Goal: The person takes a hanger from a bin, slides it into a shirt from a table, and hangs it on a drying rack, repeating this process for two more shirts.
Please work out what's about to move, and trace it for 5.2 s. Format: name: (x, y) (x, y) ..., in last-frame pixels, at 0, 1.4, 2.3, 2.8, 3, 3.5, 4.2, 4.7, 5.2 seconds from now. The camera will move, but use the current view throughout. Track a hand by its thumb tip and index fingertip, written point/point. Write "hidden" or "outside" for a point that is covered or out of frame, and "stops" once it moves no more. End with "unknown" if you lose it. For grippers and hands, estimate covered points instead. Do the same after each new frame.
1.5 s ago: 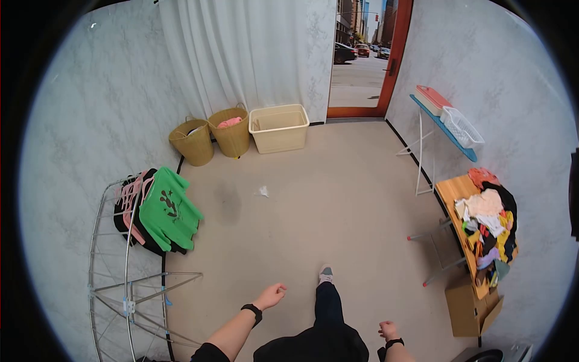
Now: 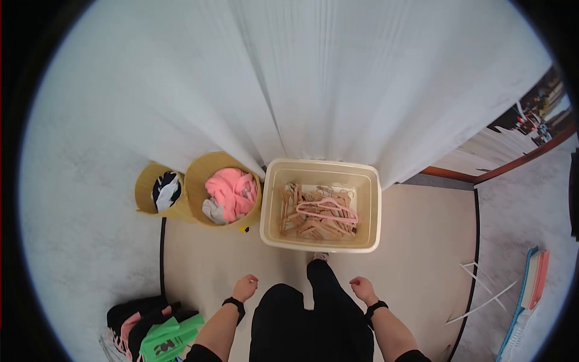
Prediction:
pink plastic hanger: (327, 212) (331, 227) outside outside outside hidden outside outside hidden
left hand: (255, 281)/(256, 281) (313, 217)/(314, 218) outside outside outside outside unknown
right hand: (352, 284)/(350, 282) (340, 240)/(337, 228) outside outside outside outside outside outside unknown

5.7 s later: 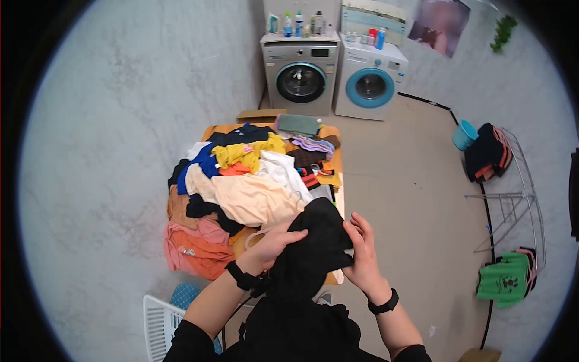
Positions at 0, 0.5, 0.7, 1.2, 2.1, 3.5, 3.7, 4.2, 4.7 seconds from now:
pink plastic hanger: (262, 236) (262, 236) (262, 236) (262, 236) (282, 232) (512, 231) (442, 208) (318, 196) (337, 237)
black T-shirt with Mighty Strong print: (312, 249) (418, 295) (420, 300) (398, 293) (293, 273) (327, 238) (322, 243) (312, 233) (310, 224)
left hand: (306, 231)/(317, 223) (421, 299)/(435, 266) (407, 275)/(418, 277) (407, 251)/(408, 252) (289, 265)/(288, 263) (337, 179)/(333, 175) (327, 183)/(324, 179) (306, 163)/(308, 165) (282, 148)/(282, 146)
right hand: (346, 247)/(345, 228) (429, 271)/(435, 270) (449, 283)/(446, 285) (432, 289)/(434, 288) (295, 228)/(297, 213) (461, 248)/(433, 240) (427, 233)/(401, 231) (347, 220)/(340, 221) (347, 238)/(352, 244)

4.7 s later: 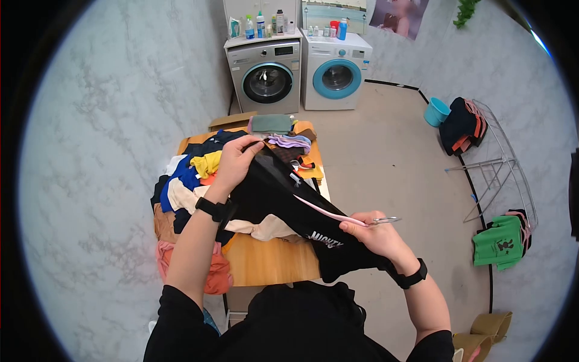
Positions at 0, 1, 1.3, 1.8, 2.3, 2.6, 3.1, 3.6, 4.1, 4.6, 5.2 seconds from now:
pink plastic hanger: (342, 217) (378, 201) (382, 192) (367, 180) (382, 194) (373, 194) (374, 192) (367, 202) (373, 223) (421, 200) (530, 235)
black T-shirt with Mighty Strong print: (303, 217) (329, 207) (325, 209) (330, 205) (337, 206) (336, 214) (335, 214) (334, 219) (335, 227) (374, 234) (470, 265)
left hand: (263, 146)/(263, 144) (265, 163)/(266, 158) (230, 179)/(238, 172) (291, 159)/(286, 134) (261, 119)/(265, 120) (284, 138)/(286, 135) (300, 163)/(292, 141) (288, 152)/(288, 146) (288, 165)/(289, 160) (393, 174)/(387, 168) (486, 203)/(480, 203)
right hand: (342, 224)/(347, 229) (379, 207)/(373, 203) (392, 207)/(387, 199) (389, 187)/(379, 183) (399, 200)/(389, 195) (393, 201)/(383, 198) (395, 199)/(385, 193) (386, 210)/(378, 205) (382, 223)/(377, 220) (421, 197)/(420, 194) (511, 283)/(517, 278)

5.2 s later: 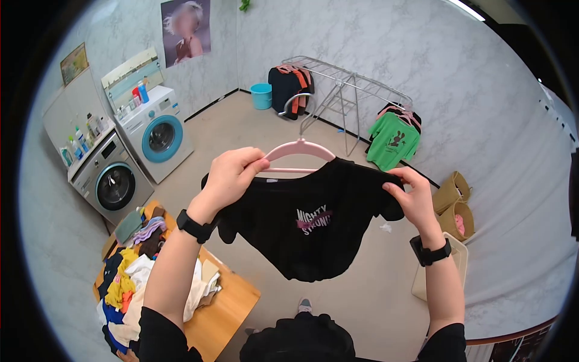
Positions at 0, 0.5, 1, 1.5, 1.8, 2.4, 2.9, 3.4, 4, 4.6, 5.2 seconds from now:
pink plastic hanger: (299, 156) (340, 138) (337, 129) (364, 117) (388, 118) (406, 118) (406, 121) (397, 124) (399, 126) stops
black T-shirt with Mighty Strong print: (308, 220) (362, 184) (342, 153) (355, 126) (385, 128) (402, 121) (405, 125) (398, 125) (400, 127) (407, 130) (407, 130)
green printed shirt on a hanger: (394, 140) (394, 140) (394, 140) (394, 140) (394, 140) (394, 140) (394, 140) (394, 140) (394, 140) (401, 129) (409, 119)
left hand: (266, 162)/(264, 166) (317, 142)/(316, 146) (319, 126)/(317, 129) (350, 110)/(349, 111) (368, 109)/(371, 107) (385, 108)/(386, 108) (392, 114)/(393, 114) (405, 128)/(403, 129) (406, 127)/(403, 127) (414, 124)/(410, 120) (413, 127)/(409, 125)
right hand: (386, 185)/(389, 175) (424, 173)/(423, 170) (392, 143)/(392, 140) (381, 122)/(383, 118) (406, 124)/(407, 124) (419, 121)/(419, 122) (415, 124)/(415, 124) (408, 130)/(408, 129) (413, 122)/(412, 120) (412, 116)/(411, 115) (413, 116)/(413, 116)

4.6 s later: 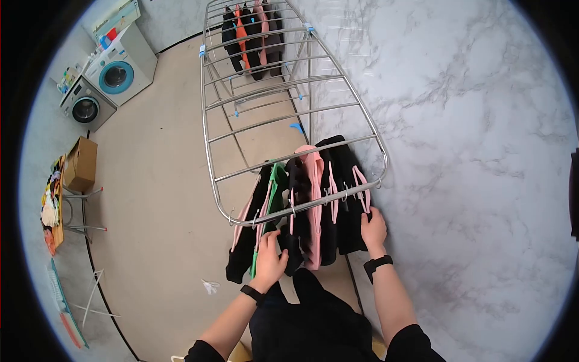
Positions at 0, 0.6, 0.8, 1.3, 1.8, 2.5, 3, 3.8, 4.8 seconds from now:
pink plastic hanger: (242, 224) (242, 224) (242, 224) (242, 224) (242, 224) (242, 224) (242, 224) (265, 223) (259, 226)
black T-shirt with Mighty Strong print: (244, 240) (244, 240) (244, 240) (244, 240) (244, 240) (244, 240) (244, 240) (265, 234) (265, 235)
green printed shirt on a hanger: (267, 222) (271, 228) (271, 228) (271, 228) (271, 228) (264, 225) (280, 224) stops
black shirt on a hanger: (330, 206) (330, 206) (330, 206) (333, 204) (345, 205) stops
left hand: (282, 249)/(278, 231) (296, 247)/(293, 234) (303, 248)/(295, 230) (315, 246)/(304, 228) (317, 248)/(305, 224) (270, 250)/(256, 239) (297, 241)/(291, 230) (280, 255)/(271, 248) (280, 259)/(269, 251)
right hand: (365, 213)/(370, 208) (369, 215)/(372, 214) (363, 221)/(367, 219) (334, 227)/(339, 220) (333, 232)/(338, 220) (317, 240)/(324, 226) (317, 240)/(322, 229) stops

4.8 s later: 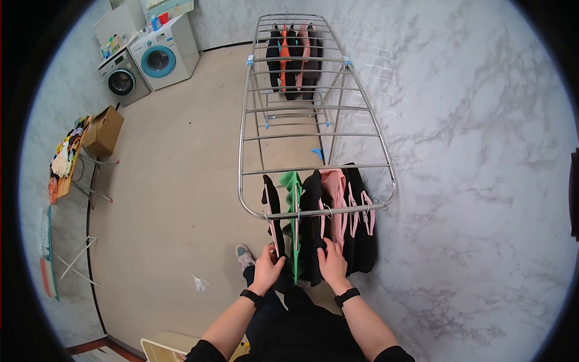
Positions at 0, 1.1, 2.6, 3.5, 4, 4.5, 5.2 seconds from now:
pink plastic hanger: hidden hidden outside outside outside outside (65, 273)
left hand: (283, 259)/(275, 250) (256, 262)/(248, 250) outside outside outside outside (73, 281)/(74, 282)
right hand: (320, 251)/(326, 240) (354, 242)/(359, 233) (157, 352)/(156, 352) outside outside outside (69, 254)/(72, 260)

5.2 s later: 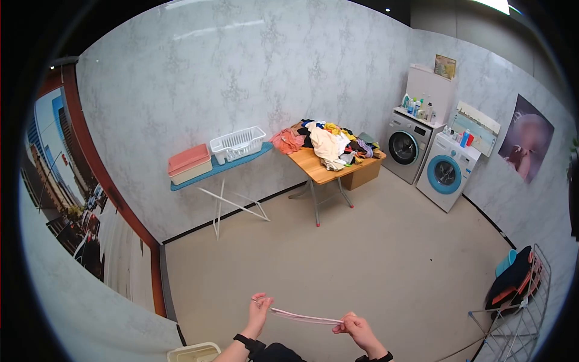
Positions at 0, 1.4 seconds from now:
pink plastic hanger: (303, 317) (311, 135)
left hand: (271, 300)/(262, 293) (309, 142)/(308, 143)
right hand: (345, 319)/(339, 326) (302, 149)/(303, 152)

